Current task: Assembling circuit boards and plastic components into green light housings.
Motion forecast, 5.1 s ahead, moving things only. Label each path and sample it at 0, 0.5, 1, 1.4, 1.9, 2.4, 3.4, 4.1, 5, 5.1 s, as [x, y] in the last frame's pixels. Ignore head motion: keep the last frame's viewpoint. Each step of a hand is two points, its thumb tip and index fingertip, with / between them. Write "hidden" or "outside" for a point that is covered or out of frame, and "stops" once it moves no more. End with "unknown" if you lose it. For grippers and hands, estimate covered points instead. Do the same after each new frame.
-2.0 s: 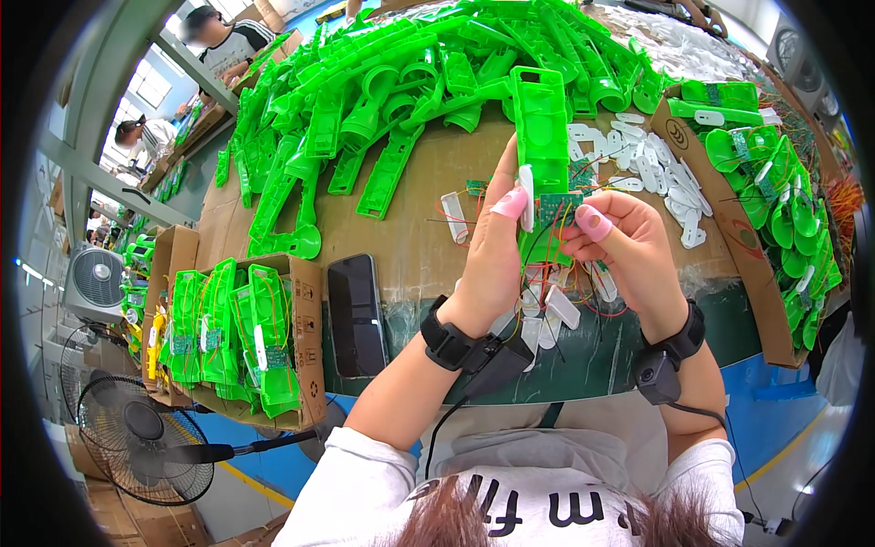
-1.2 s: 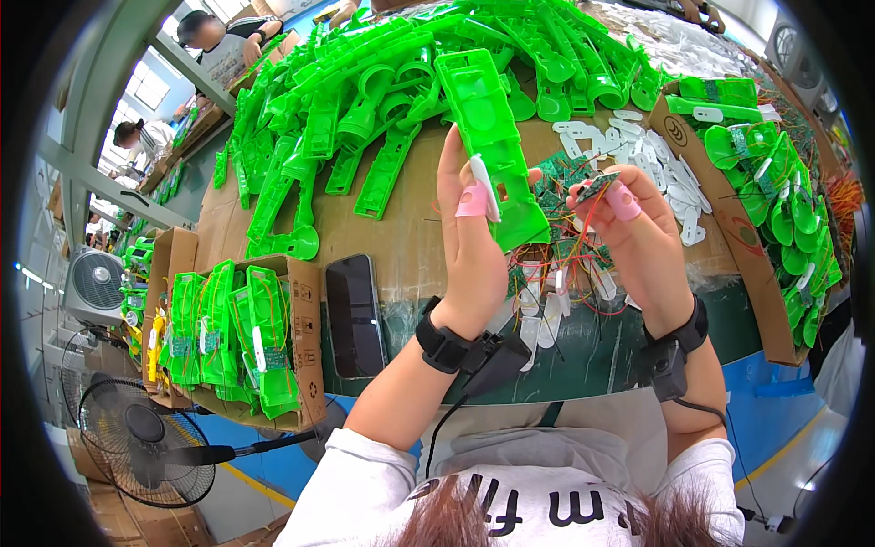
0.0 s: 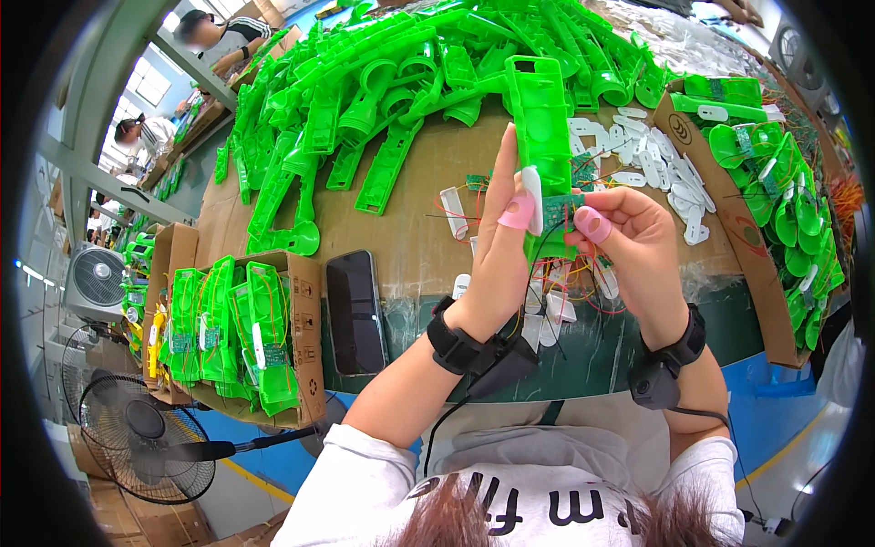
green plastic housing with white switch: [544, 150] [554, 157] [545, 155] [550, 157] [557, 160] [581, 147] [432, 147] [535, 188] [576, 222] [584, 226]
green circuit board with wires and white module: [562, 211] [564, 215] [566, 218] [566, 221] [570, 223] [575, 201] [480, 188] [538, 226] [567, 258] [573, 260]
left hand: [530, 193]/[512, 130] [533, 193]/[526, 134] [555, 211]/[516, 132] [556, 215]/[516, 134] [562, 217]/[527, 137] [567, 218]/[559, 161] [402, 169]/[465, 134] [532, 202]/[547, 144] [570, 247]/[592, 187] [581, 259]/[600, 199]
right hand: [587, 213]/[579, 201] [583, 215]/[583, 218] [592, 215]/[587, 223] [586, 212]/[552, 204] [589, 214]/[564, 204] [605, 201]/[587, 182] [557, 306]/[532, 240] [715, 164]/[685, 143] [661, 171]/[643, 156] [654, 169]/[644, 157]

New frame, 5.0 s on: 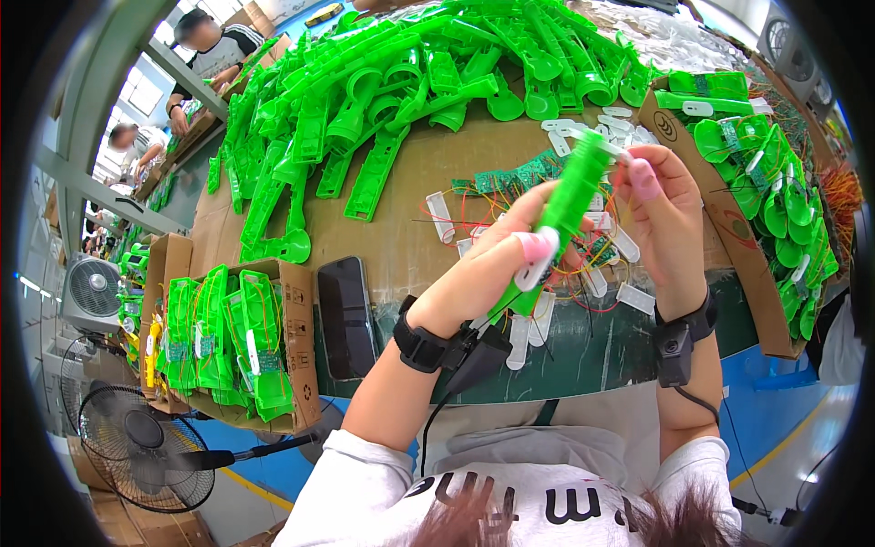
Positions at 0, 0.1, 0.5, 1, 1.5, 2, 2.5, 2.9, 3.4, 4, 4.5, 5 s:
green plastic housing with white switch: [561, 222] [568, 226] [580, 232] [568, 311] [562, 330] [188, 327] [214, 321] stops
green plastic housing: hidden hidden hidden hidden hidden hidden hidden hidden [407, 87] [564, 317] [558, 340] [512, 273]
left hand: [552, 246]/[575, 187] [563, 257]/[583, 198] [586, 288]/[550, 187] [561, 400]/[548, 246] [561, 404]/[563, 326] [191, 350]/[174, 330] [256, 337]/[287, 355] [403, 113]/[386, 114] [408, 103]/[389, 87] [501, 362]/[507, 327] [527, 328]/[557, 315] [475, 300]/[514, 236]
right hand: [643, 168]/[625, 154] [636, 166]/[626, 155] [630, 170]/[625, 164] [637, 274]/[633, 264] [616, 276]/[614, 270] [589, 283]/[587, 280] [629, 275]/[627, 275] [649, 282]/[645, 282] [685, 284]/[678, 283] [636, 275]/[612, 241] [613, 292]/[597, 252] [680, 221]/[690, 200]

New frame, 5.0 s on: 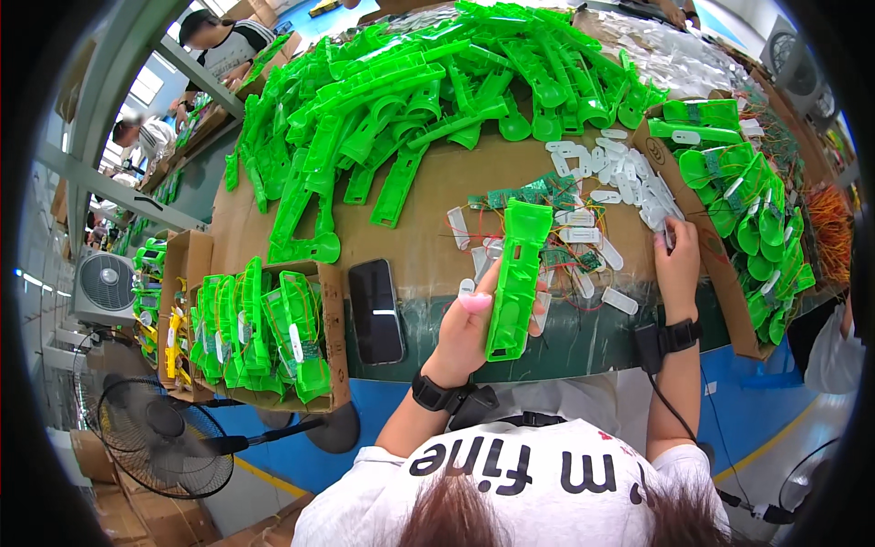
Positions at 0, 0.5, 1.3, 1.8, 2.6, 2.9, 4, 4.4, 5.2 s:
green plastic housing: [517, 279] [522, 285] [579, 218] [520, 229] [523, 240] [525, 241] [529, 243] [497, 230] [481, 232]
white oval plastic switch: [669, 235] [613, 263] hidden hidden [544, 264] [547, 262] [542, 271] [490, 249] [482, 255]
left hand: [489, 300]/[519, 249] [519, 296]/[516, 238] [533, 261]/[540, 234] [513, 235]/[515, 203] [512, 264]/[518, 209] [514, 263]/[519, 206] [533, 270]/[513, 209] [462, 238]/[516, 207] [508, 257]/[504, 202]
right hand: [662, 234]/[672, 217] [615, 266]/[616, 261] [569, 279]/[570, 257] [551, 276]/[544, 263] [551, 261]/[548, 236] [553, 262]/[552, 238] [546, 276]/[546, 248] [608, 186]/[606, 171] [633, 198]/[615, 158]

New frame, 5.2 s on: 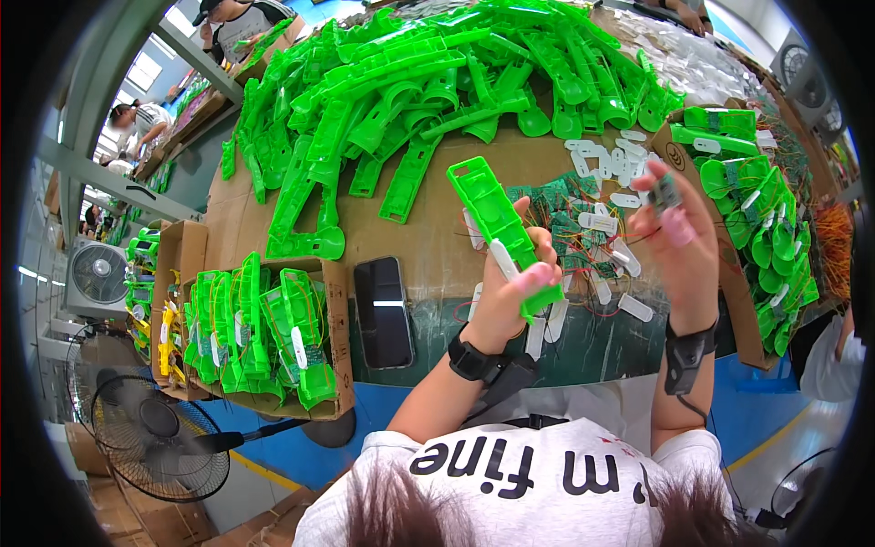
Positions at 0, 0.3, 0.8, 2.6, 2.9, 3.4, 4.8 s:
green plastic housing: [505, 235] [512, 233] [500, 233] [504, 230] [498, 234] [514, 237] [543, 219]
white oval plastic switch: [505, 260] [531, 274] [519, 277] [525, 272] [525, 275] [518, 252] [541, 256]
green circuit board with wires and white module: [664, 193] [578, 255] [575, 266] [576, 250] [574, 248] [595, 240] [559, 259]
left hand: [534, 264]/[527, 203] [573, 275]/[529, 213] [560, 273]/[527, 219] [564, 265]/[535, 225] [563, 264]/[542, 237] [535, 249]/[534, 217] [542, 261]/[534, 211]
right hand: [667, 211]/[648, 166] [579, 277]/[579, 238] [576, 296]/[585, 245] [584, 257]/[575, 237] [584, 254]/[577, 239] [606, 248]/[595, 228] [571, 272]/[572, 245]

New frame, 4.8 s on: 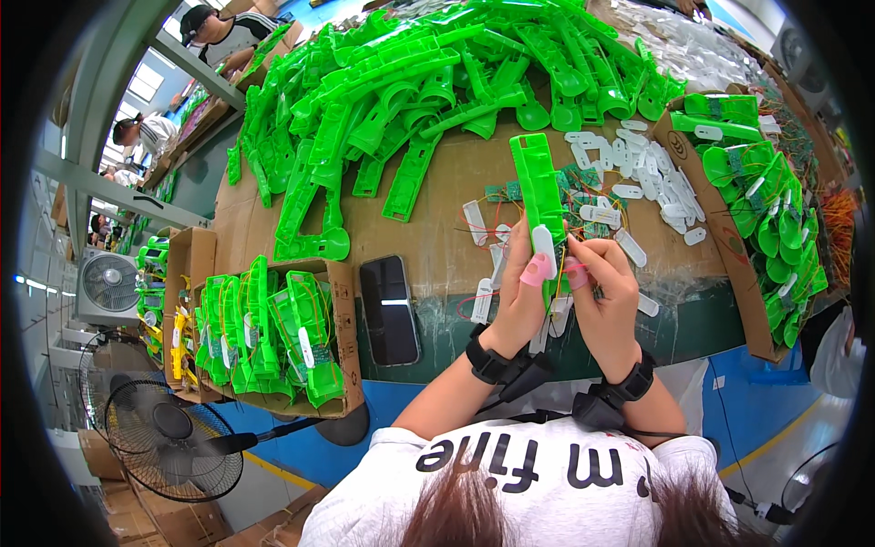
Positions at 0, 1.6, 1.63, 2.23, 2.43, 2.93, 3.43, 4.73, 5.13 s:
green plastic housing: [544, 212] [558, 206] [558, 206] [566, 211] [567, 210] [563, 210] [559, 209] [587, 212] [587, 214]
white oval plastic switch: [543, 249] [540, 239] [540, 239] [547, 241] [545, 241] [542, 242] [538, 238] [561, 245] [557, 251]
left hand: [544, 254]/[535, 204] [554, 278]/[536, 202] [555, 281]/[537, 202] [553, 263]/[541, 208] [559, 258]/[540, 205] [556, 255]/[539, 205] [554, 253]/[539, 208] [571, 268]/[563, 220] [569, 272]/[561, 222]
right hand: [574, 265]/[573, 237] [587, 239]/[570, 224] [588, 239]/[571, 224] [587, 245]/[573, 229] [587, 246]/[572, 230] [580, 248]/[569, 233] [575, 247]/[564, 232] [580, 250]/[585, 222] [578, 254]/[586, 222]

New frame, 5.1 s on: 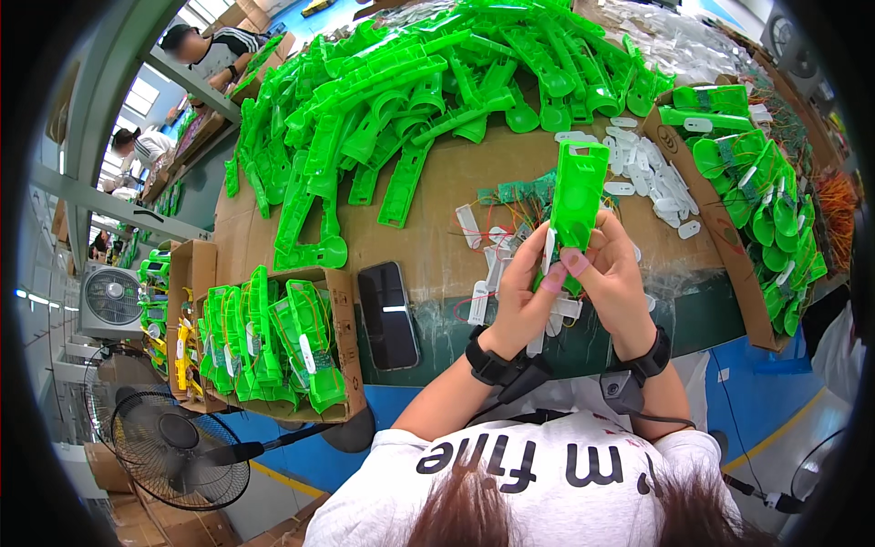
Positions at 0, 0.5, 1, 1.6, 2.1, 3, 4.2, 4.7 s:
green plastic housing: [576, 212] [598, 244] [602, 257] [568, 221] [580, 233] [514, 228] [449, 222] [465, 251]
white oval plastic switch: [548, 250] [559, 265] [559, 270] [539, 248] [533, 258] [522, 277] [470, 240] [482, 269]
green circuit board with wires and white module: [565, 257] hidden hidden [561, 258] [569, 273] [540, 264] [475, 229] [490, 261]
left hand: [561, 271]/[551, 222] [567, 280]/[566, 234] [562, 281]/[565, 242] [555, 266]/[552, 225] [558, 272]/[556, 229] [493, 225]/[529, 193] [448, 239]/[433, 191] [458, 264]/[461, 221]
right hand: [568, 252]/[575, 220] [580, 276]/[596, 225] [572, 286]/[597, 241] [569, 264]/[580, 219] [582, 272]/[579, 236] [577, 267]/[554, 245] [619, 270]/[614, 232] [647, 251]/[636, 231]

